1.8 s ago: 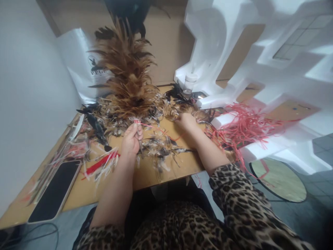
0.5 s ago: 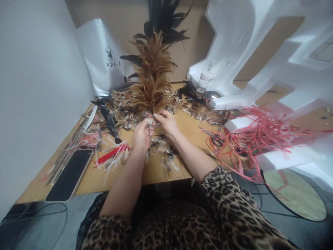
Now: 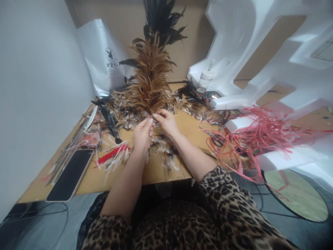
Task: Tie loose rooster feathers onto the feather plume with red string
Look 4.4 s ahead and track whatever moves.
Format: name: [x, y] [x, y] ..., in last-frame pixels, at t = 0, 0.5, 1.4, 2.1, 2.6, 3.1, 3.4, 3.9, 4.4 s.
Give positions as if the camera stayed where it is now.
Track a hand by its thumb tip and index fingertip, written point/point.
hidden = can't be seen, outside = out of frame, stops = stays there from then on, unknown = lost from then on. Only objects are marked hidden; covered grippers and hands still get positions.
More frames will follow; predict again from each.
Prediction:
brown and black feather plume: [153, 64] [151, 65] [158, 63] [154, 62] [164, 56] [169, 51] [166, 54] [176, 56] [159, 57]
left hand: [154, 120]/[154, 120] [152, 120]/[153, 121] [152, 120]/[154, 122] [148, 121]/[152, 125] [146, 122]/[145, 113] [151, 125]/[149, 113] [151, 123]/[150, 114] [152, 123]/[151, 115] [154, 120]/[156, 119]
right hand: [153, 114]/[156, 117] [152, 116]/[153, 118] [151, 117]/[154, 119] [151, 119]/[152, 121] [148, 120]/[149, 121] [151, 117]/[151, 117] [153, 117]/[153, 117] [152, 116]/[153, 119] [154, 119]/[156, 126]

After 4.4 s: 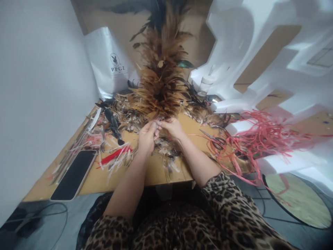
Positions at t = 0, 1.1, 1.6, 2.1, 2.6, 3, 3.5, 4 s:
brown and black feather plume: [162, 64] [158, 63] [153, 62] [149, 65] [144, 67] [140, 66] [136, 68] [140, 68]
red binding string: [158, 123] [152, 121] [156, 122] [157, 123] [157, 123] [155, 123] [154, 123] [148, 122]
small brown feather tuft: hidden hidden hidden hidden [207, 118] [208, 113] [168, 105] [151, 112]
right hand: [157, 122]/[158, 128] [150, 122]/[152, 125] [152, 124]/[153, 125] [163, 123]/[164, 127] [207, 121]/[210, 123] [207, 119]/[208, 121] [163, 118]/[168, 116] [148, 122]/[152, 124]

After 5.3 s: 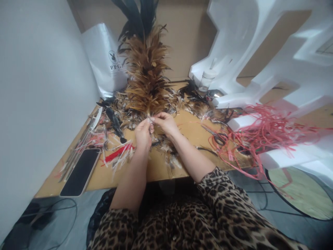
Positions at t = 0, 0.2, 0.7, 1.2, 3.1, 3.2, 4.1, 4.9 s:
brown and black feather plume: [146, 64] [150, 63] [151, 61] [163, 62] [182, 112] [180, 88] [165, 69] [163, 65]
red binding string: [151, 119] [151, 119] [152, 117] [156, 117] [224, 85] [228, 99] [153, 126] [156, 120]
right hand: [150, 118]/[154, 119] [150, 118]/[154, 119] [152, 119]/[156, 119] [154, 117]/[156, 118] [208, 84]/[209, 86] unknown

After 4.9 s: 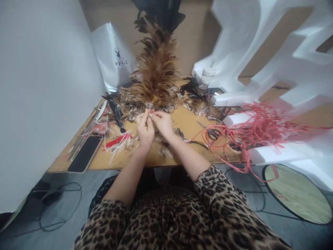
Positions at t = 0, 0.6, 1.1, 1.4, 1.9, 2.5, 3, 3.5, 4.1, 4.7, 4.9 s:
brown and black feather plume: [157, 61] [150, 60] [158, 60] [158, 55] [147, 60] [145, 62] [150, 62] [158, 64] [157, 65] [159, 64] [166, 63]
red binding string: [151, 112] [155, 112] [155, 111] [163, 113] [158, 112] [154, 111] [152, 112] [154, 112] [154, 112] [151, 113] [151, 113]
small brown feather tuft: hidden hidden hidden hidden [201, 106] [169, 102] [156, 105] [157, 105] [156, 106] hidden hidden
left hand: [150, 118]/[149, 110] [156, 114]/[157, 114] [157, 113]/[156, 114] [155, 110]/[154, 112] [151, 110]/[151, 112] [149, 110]/[150, 111] [151, 111]/[152, 110] [151, 112]/[154, 111] [152, 114]/[155, 113] [149, 114]/[152, 113] [149, 115]/[153, 112]
right hand: [150, 114]/[149, 116] [154, 115]/[154, 116] [156, 113]/[157, 116] [185, 110]/[185, 115] [200, 112]/[203, 111] [166, 106]/[168, 107] [151, 109]/[153, 110] [153, 111]/[158, 112] [151, 110]/[155, 108] [151, 117]/[151, 120] [151, 117]/[152, 119]

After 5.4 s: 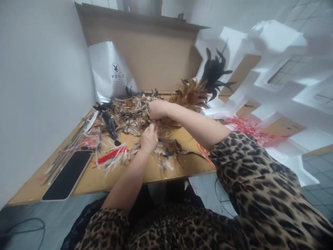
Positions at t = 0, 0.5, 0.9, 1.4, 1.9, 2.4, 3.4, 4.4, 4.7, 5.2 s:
brown and black feather plume: [190, 95] [178, 93] [174, 77] [163, 74] [155, 77] [158, 80] [168, 79] [166, 82] [161, 82] [157, 84]
red binding string: [154, 121] [134, 64] [164, 101] [146, 119] [156, 124] [155, 123] [153, 125] [157, 124] stops
left hand: [157, 131]/[157, 123] [158, 128]/[157, 126] [158, 127]/[157, 127] [155, 129]/[151, 130] [152, 126]/[150, 129] [155, 125]/[153, 125] [153, 127]/[153, 120] [157, 125]/[157, 124] [156, 124]/[155, 126] [155, 125]/[154, 127]
right hand: [153, 119]/[153, 118] [146, 42]/[147, 36] [188, 111]/[179, 119] [161, 131]/[156, 128] [164, 123]/[161, 119] [157, 124]/[155, 126] [154, 125]/[153, 126] [158, 127]/[157, 127] [160, 125]/[159, 126] [162, 124]/[161, 127]

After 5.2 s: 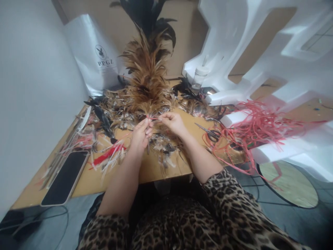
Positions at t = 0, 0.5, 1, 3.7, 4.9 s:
brown and black feather plume: [147, 66] [144, 66] [135, 68] [153, 66] [150, 62]
red binding string: [155, 119] [156, 118] [154, 116] hidden [148, 119]
small brown feather tuft: hidden hidden [201, 110] [149, 110] [147, 109]
left hand: [150, 119]/[149, 121] [147, 118]/[147, 120] [144, 117]/[142, 119] unknown
right hand: [158, 118]/[158, 120] [164, 116]/[165, 119] [201, 116]/[201, 117] [144, 115]/[149, 118] [148, 114]/[148, 117]

